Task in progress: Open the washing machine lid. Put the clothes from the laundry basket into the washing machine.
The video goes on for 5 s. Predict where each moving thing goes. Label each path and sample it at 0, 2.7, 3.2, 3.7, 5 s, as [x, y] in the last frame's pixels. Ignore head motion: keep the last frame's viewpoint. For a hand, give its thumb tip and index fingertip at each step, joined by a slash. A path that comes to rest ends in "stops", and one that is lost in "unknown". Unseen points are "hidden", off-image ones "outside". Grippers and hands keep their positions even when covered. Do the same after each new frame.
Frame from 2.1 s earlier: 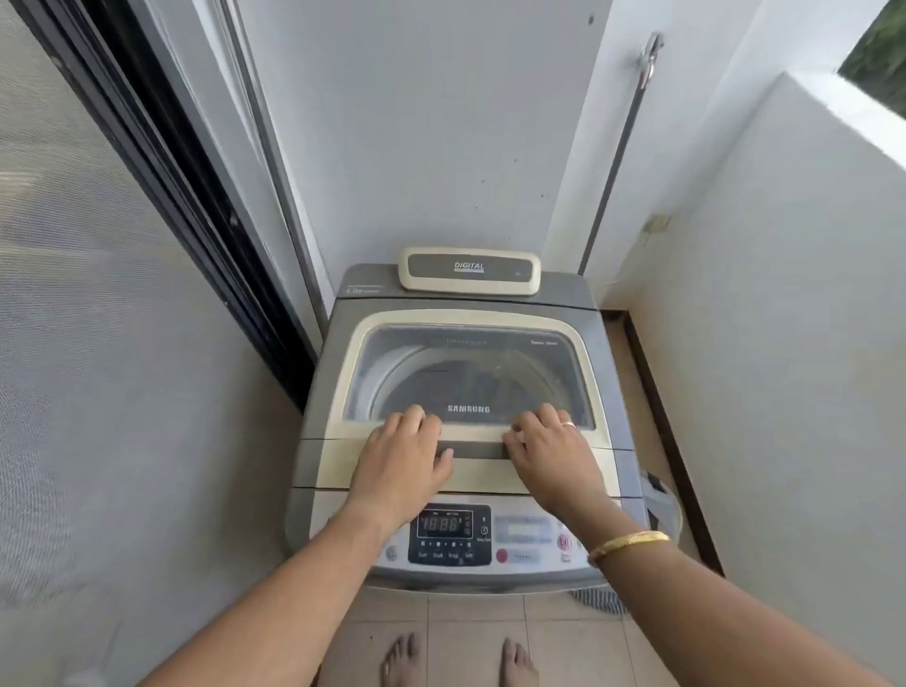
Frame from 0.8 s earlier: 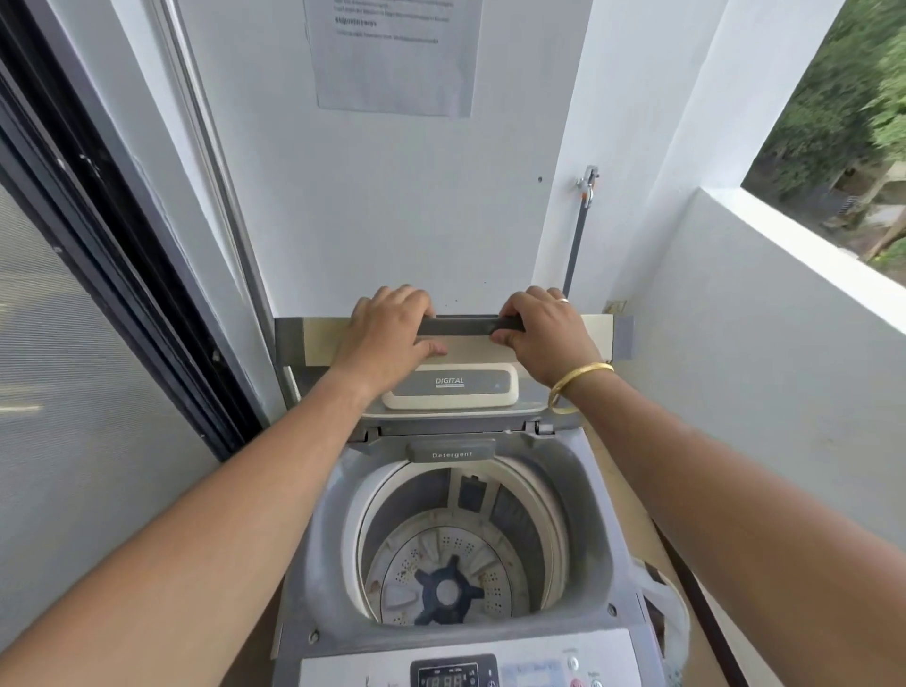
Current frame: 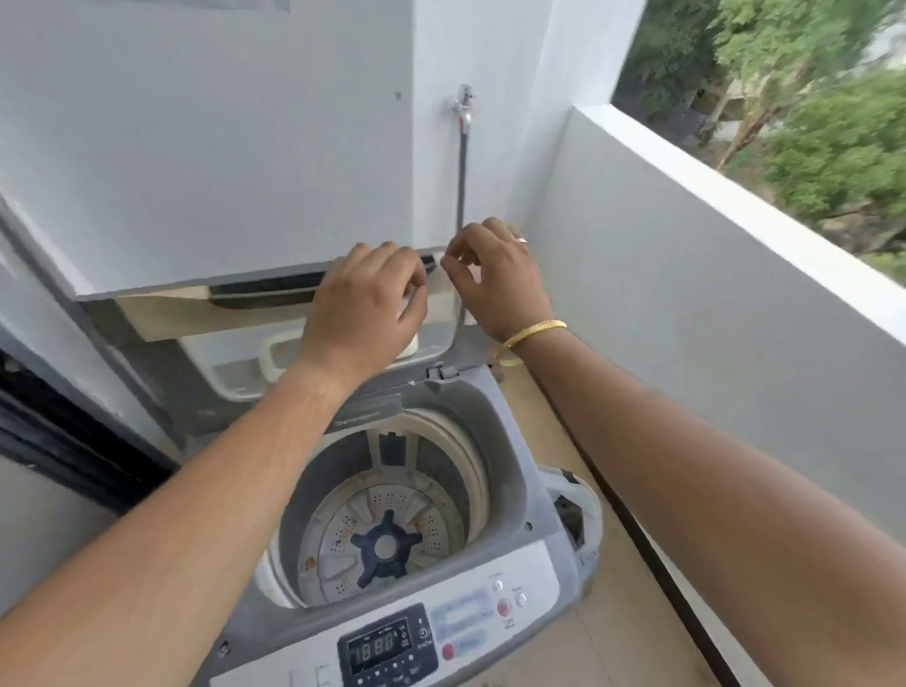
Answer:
beige cloth: hidden [508, 455] [425, 459] [388, 427] hidden
left hand: [418, 284]/[409, 287] [437, 380]/[492, 409] [403, 423]/[424, 440] [356, 408]/[367, 402] [605, 419]/[606, 423]
right hand: [452, 260]/[456, 262] [561, 451]/[554, 445] [404, 413]/[426, 386] [384, 437]/[376, 415] [562, 497]/[561, 494]

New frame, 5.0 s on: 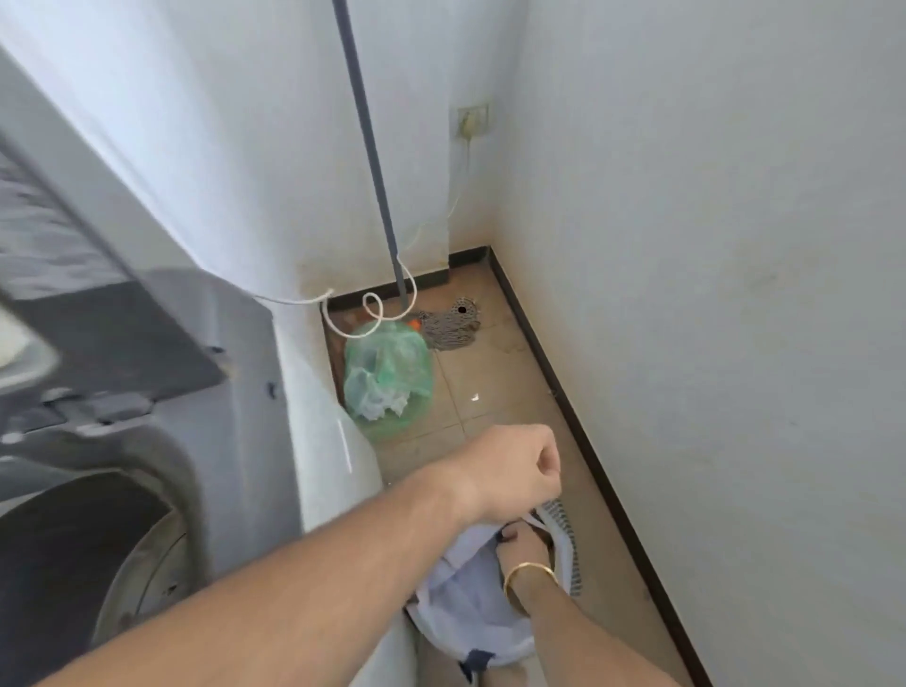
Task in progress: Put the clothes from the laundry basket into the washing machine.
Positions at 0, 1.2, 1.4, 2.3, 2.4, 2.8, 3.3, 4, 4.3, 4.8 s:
beige cloth: hidden [508, 574] [501, 570] [503, 543] [436, 568] [134, 584] outside [179, 604] [221, 561] [199, 606]
left hand: [548, 475]/[553, 479] [486, 547]/[474, 539] [489, 541]/[476, 534] [408, 563]/[404, 418] unknown
right hand: [503, 543]/[503, 538] [521, 530]/[523, 530] [516, 544]/[512, 538] [529, 642]/[538, 669] outside unknown

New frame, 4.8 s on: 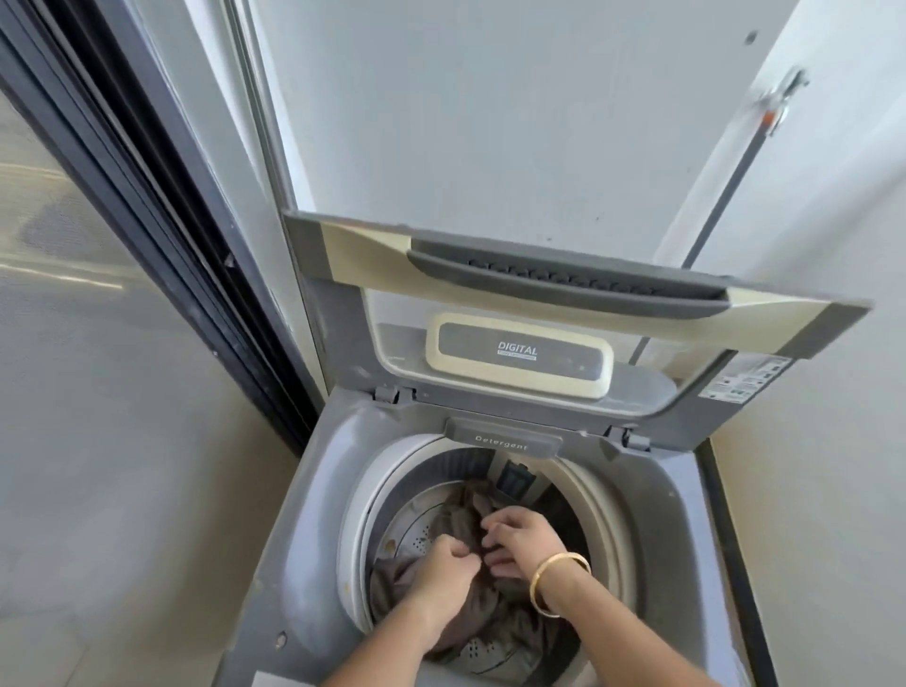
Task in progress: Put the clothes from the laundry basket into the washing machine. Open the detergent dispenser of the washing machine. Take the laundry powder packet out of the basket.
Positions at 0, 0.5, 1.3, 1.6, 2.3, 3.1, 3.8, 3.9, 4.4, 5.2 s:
beige cloth: [488, 567] [517, 603] stops
grey detergent dispenser drawer: [503, 439] [503, 439] [505, 438] [504, 441] [500, 455] [476, 443] stops
left hand: [476, 560]/[473, 559] [474, 423]/[480, 437] [460, 417]/[464, 422] [459, 421]/[468, 425] [451, 451]/[465, 453] [661, 437]/[671, 459] unknown
right hand: [495, 536]/[484, 534] [566, 538]/[552, 526] [545, 457]/[549, 461] [548, 444]/[540, 458] [541, 480]/[537, 488] [746, 484]/[725, 486] unknown

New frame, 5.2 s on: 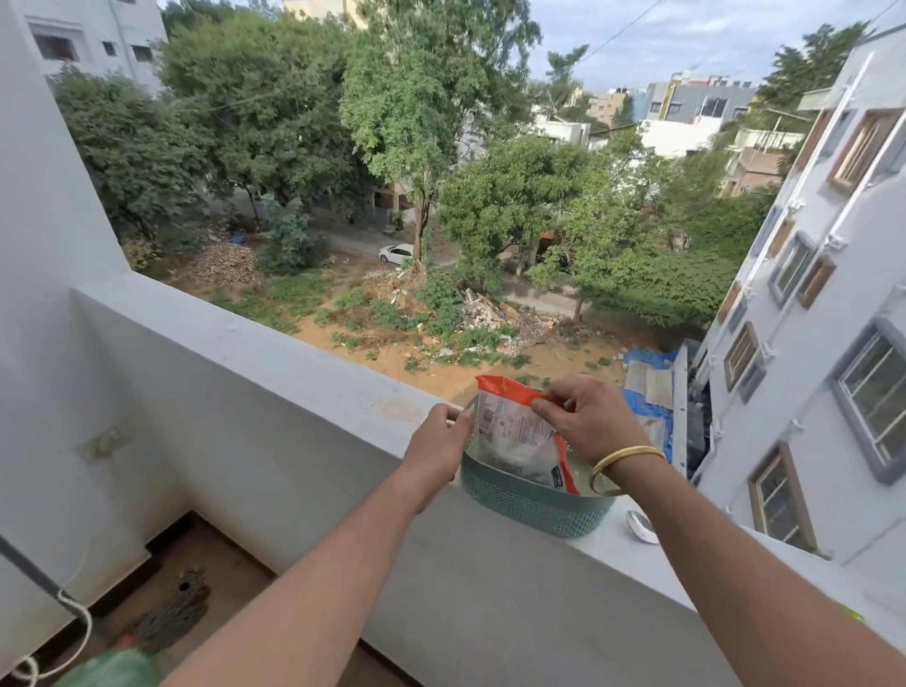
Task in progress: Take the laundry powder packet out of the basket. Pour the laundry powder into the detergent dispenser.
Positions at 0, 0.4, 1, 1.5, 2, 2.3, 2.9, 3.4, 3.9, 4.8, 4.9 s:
orange laundry powder packet: [521, 432] [477, 356] [19, 531] hidden hidden hidden hidden outside outside outside outside
left hand: [469, 406]/[467, 421] [480, 384]/[432, 346] [209, 510]/[32, 448] outside unknown
right hand: [536, 403]/[544, 421] [488, 315]/[500, 337] [13, 498]/[82, 495] unknown

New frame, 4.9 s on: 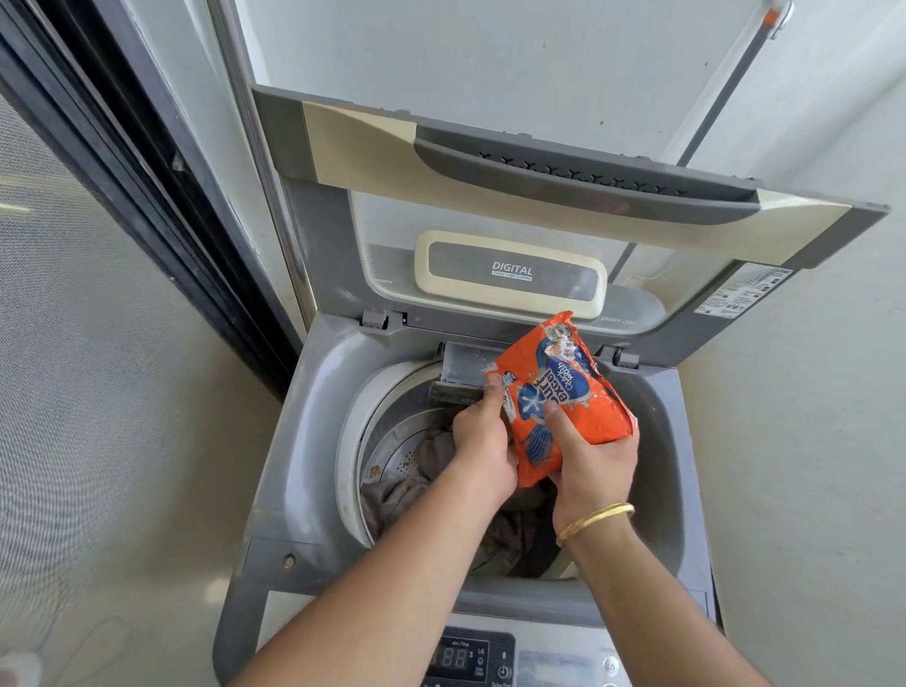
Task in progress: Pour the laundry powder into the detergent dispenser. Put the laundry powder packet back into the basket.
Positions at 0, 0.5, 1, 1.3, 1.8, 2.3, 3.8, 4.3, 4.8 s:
orange laundry powder packet: [556, 397] [558, 395] [554, 395] [555, 396] [565, 402] [623, 414] hidden hidden hidden
left hand: [498, 373]/[530, 396] [502, 371]/[532, 396] [495, 370]/[525, 397] [495, 371]/[528, 396] [506, 367]/[518, 386] [573, 384]/[576, 385] unknown
right hand: [542, 403]/[590, 396] [543, 402]/[593, 396] [540, 401]/[590, 395] [543, 405]/[591, 399] [554, 417]/[550, 402] [584, 442]/[556, 423] unknown

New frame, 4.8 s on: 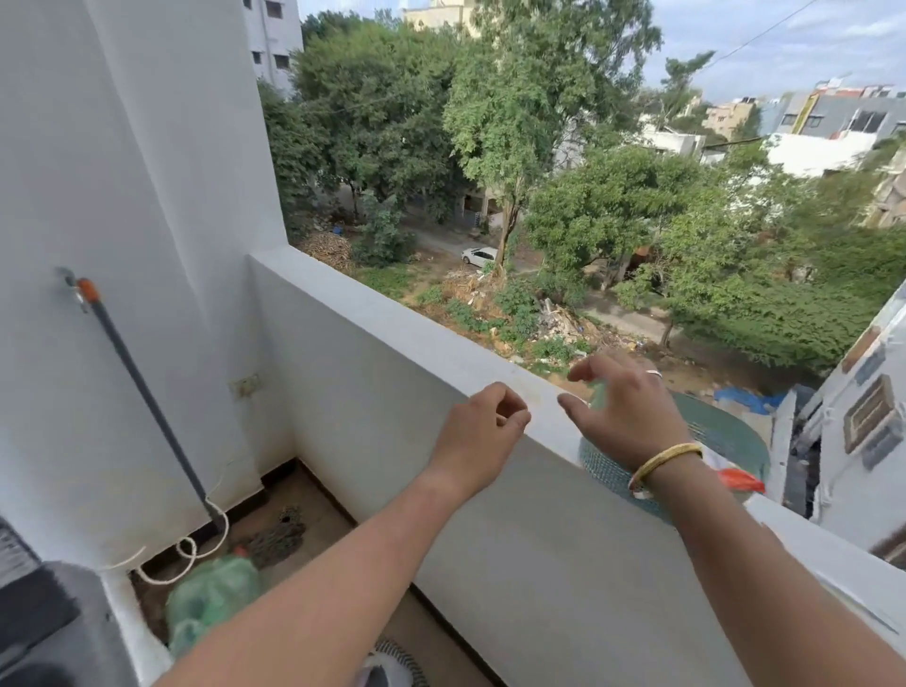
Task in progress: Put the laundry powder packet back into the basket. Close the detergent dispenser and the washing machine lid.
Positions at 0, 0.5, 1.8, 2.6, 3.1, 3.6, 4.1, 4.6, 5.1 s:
left hand: [523, 412]/[521, 416] outside outside outside outside outside outside outside outside
right hand: [561, 400]/[570, 386] outside outside outside outside outside outside outside outside

